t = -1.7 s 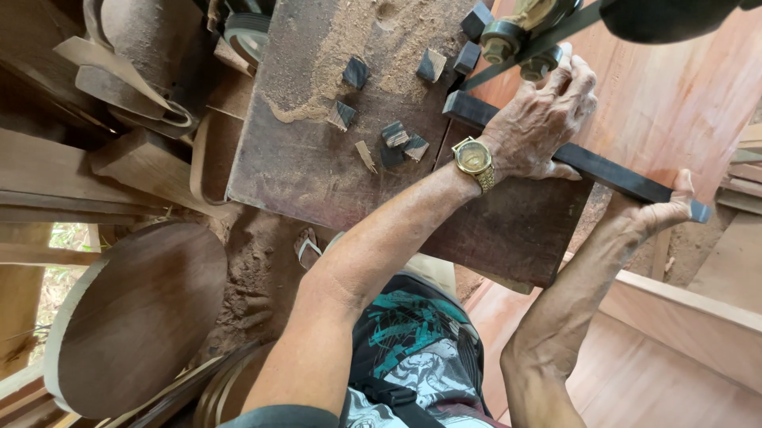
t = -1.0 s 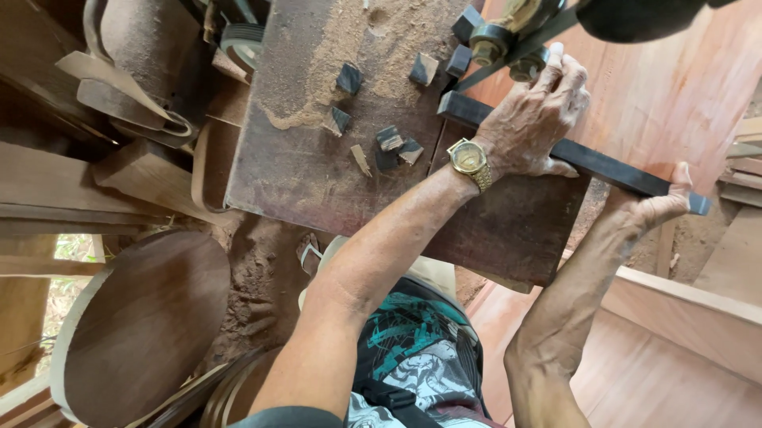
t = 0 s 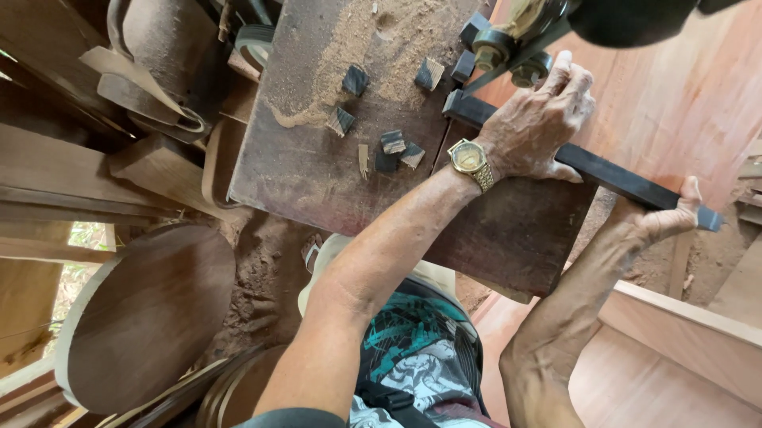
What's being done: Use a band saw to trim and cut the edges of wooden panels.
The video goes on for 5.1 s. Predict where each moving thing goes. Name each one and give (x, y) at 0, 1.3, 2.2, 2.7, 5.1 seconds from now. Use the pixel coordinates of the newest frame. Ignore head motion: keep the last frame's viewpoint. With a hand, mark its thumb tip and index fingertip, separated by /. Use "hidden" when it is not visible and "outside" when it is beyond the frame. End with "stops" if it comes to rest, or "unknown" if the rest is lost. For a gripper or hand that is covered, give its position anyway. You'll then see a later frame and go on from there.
wooden panel with black edge strips: (661, 89) (660, 88) (676, 61) (573, 207) (521, 182)
left hand: (578, 178)/(574, 94) (575, 176)/(570, 94) (557, 251)/(590, 166) (426, 344)/(419, 331) (394, 321)/(395, 310)
right hand: (701, 178)/(685, 193) (683, 178)/(676, 194) (660, 224)/(676, 205) (591, 333)/(615, 316) outside/(751, 184)

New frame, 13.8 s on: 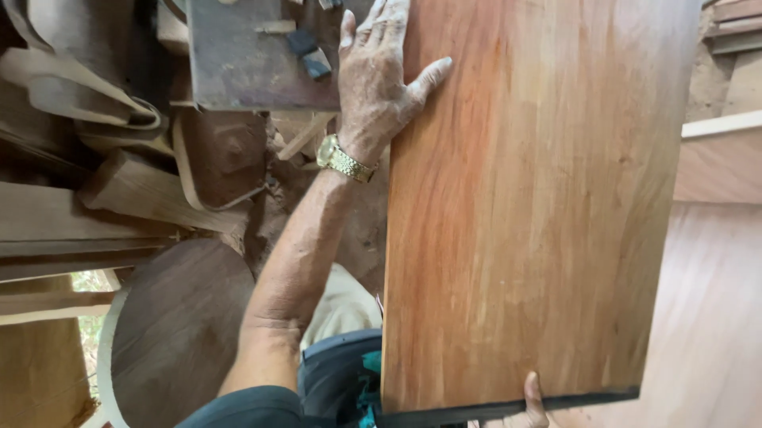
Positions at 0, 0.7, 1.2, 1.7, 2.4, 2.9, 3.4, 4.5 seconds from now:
wooden panel with black edge strips: (536, 178) (532, 167) (519, 171) (554, 96) outside outside outside (541, 4)
left hand: (448, 65)/outside (440, 47)/outside (422, 226)/(395, 178) (447, 165)/(431, 146) (415, 115)/(410, 153) (375, 159)/(369, 187) outside outside

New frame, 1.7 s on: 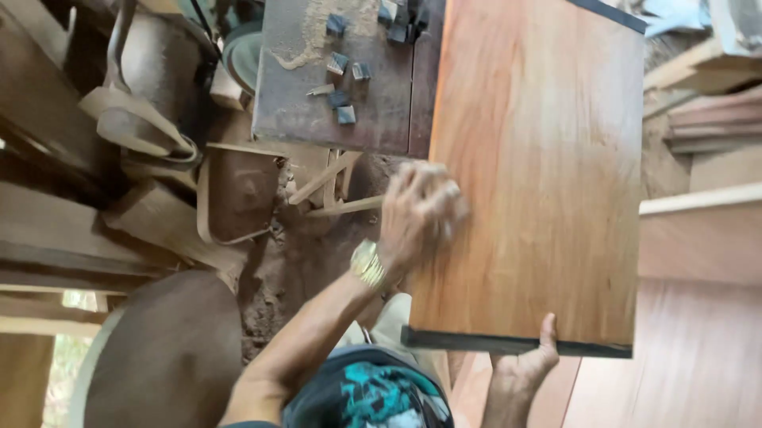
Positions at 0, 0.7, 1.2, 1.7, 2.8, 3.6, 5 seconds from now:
wooden panel with black edge strips: (536, 172) (578, 64) (566, 55) (542, 101) (533, 106) (530, 115) (526, 110)
small black and tan offcut block: (388, 12) (388, 12) (388, 12) (381, 14) (368, 8) hidden hidden
left hand: (458, 210)/(448, 195) (437, 174)/(430, 200) (407, 201)/(399, 221) (364, 34)/(362, 7) (369, 21)/outside (365, 44)/(361, 27) (368, 68)/(364, 54)
right hand: (552, 314)/(537, 297) (553, 211)/(545, 201) unknown

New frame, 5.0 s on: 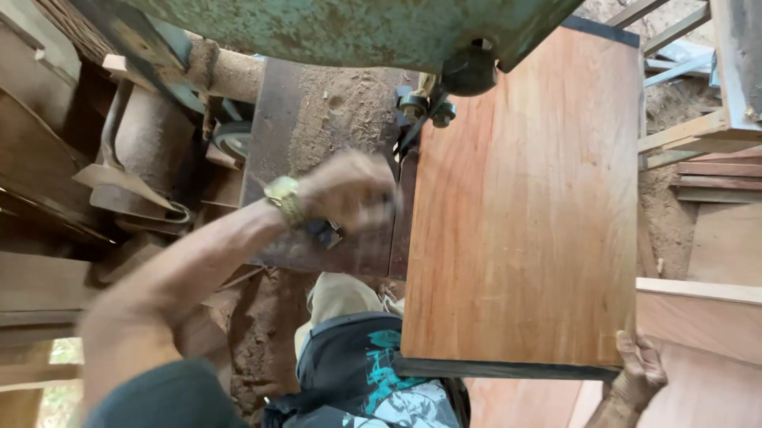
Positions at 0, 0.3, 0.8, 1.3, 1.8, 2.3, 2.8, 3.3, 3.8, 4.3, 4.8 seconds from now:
wooden panel with black edge strips: (530, 200) (534, 190) (523, 190) (544, 171) (551, 136) (552, 109) (554, 97) (556, 103) (551, 105) (549, 107) (543, 111)
small blue-black offcut block: hidden (367, 152) (353, 192) stops
left hand: (379, 202)/(376, 188) (351, 181)/(343, 169) (449, 387)/(462, 352) (490, 345)/(501, 294) (526, 281)/(503, 211) (521, 245)/(508, 177) (521, 224)/(508, 159) (518, 211)/(504, 149) (517, 207)/(502, 145) (519, 203)/(501, 141) (520, 201)/(499, 139)
right hand: (625, 339)/(632, 334) (626, 338)/(631, 335) (612, 341)/(624, 333) (635, 297)/(644, 281) (641, 240)/(645, 226) (634, 209)/(637, 197) (630, 193)/(634, 179) (629, 175)/(634, 163) (626, 168)/(641, 161) (658, 153)/(670, 145) (624, 162)/(632, 150)

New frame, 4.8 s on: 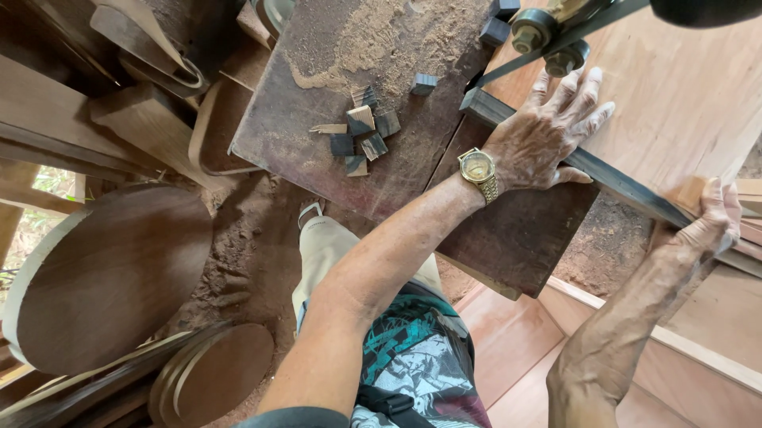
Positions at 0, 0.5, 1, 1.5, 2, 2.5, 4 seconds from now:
wooden panel with black edge strips: (669, 86) (671, 89) (675, 88) (670, 93) (668, 95) (668, 97) (690, 56)
left hand: (592, 184)/(608, 98) (592, 182)/(609, 95) (595, 178)/(608, 92) (591, 177)/(605, 91) (592, 182)/(606, 93) (594, 179)/(605, 90) (611, 160)/(615, 71)
right hand: (717, 186)/(729, 177) (761, 181)/outside (723, 181)/(739, 178) (712, 182)/(726, 176) (711, 186)/(724, 181) (710, 183)/(723, 180) (720, 180)/(730, 173)

